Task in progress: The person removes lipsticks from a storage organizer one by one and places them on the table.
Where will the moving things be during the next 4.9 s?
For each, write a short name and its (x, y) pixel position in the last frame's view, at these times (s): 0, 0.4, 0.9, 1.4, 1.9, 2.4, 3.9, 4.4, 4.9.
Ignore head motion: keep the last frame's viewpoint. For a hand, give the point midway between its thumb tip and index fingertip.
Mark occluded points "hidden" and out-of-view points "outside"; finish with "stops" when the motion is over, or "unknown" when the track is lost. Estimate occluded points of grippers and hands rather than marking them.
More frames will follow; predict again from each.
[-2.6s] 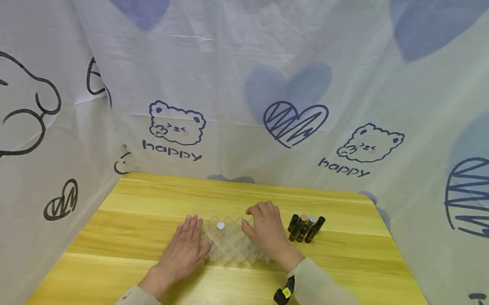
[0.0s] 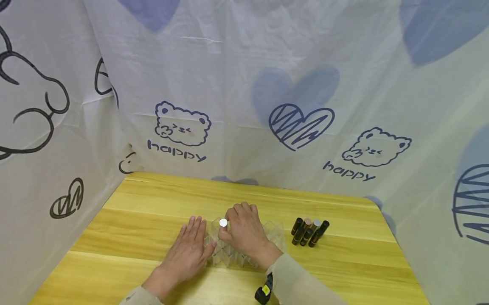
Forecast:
silver-capped lipstick: (224, 225) (225, 221) (232, 218) (245, 220) (255, 220) (262, 220) (307, 236) (326, 239) (329, 239)
right hand: (226, 221) (226, 217) (233, 215) (246, 217) (255, 217) (263, 218) (303, 234) (321, 237) (326, 235)

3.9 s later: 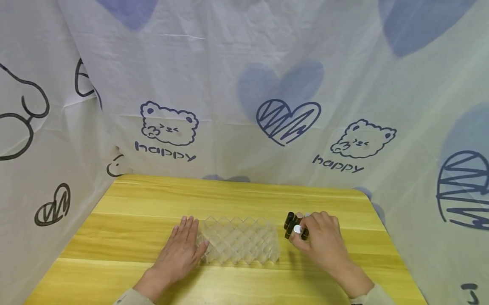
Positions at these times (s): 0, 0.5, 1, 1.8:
silver-capped lipstick: (297, 230) (316, 232) (320, 232) hidden
right hand: (294, 229) (311, 230) (317, 228) unknown

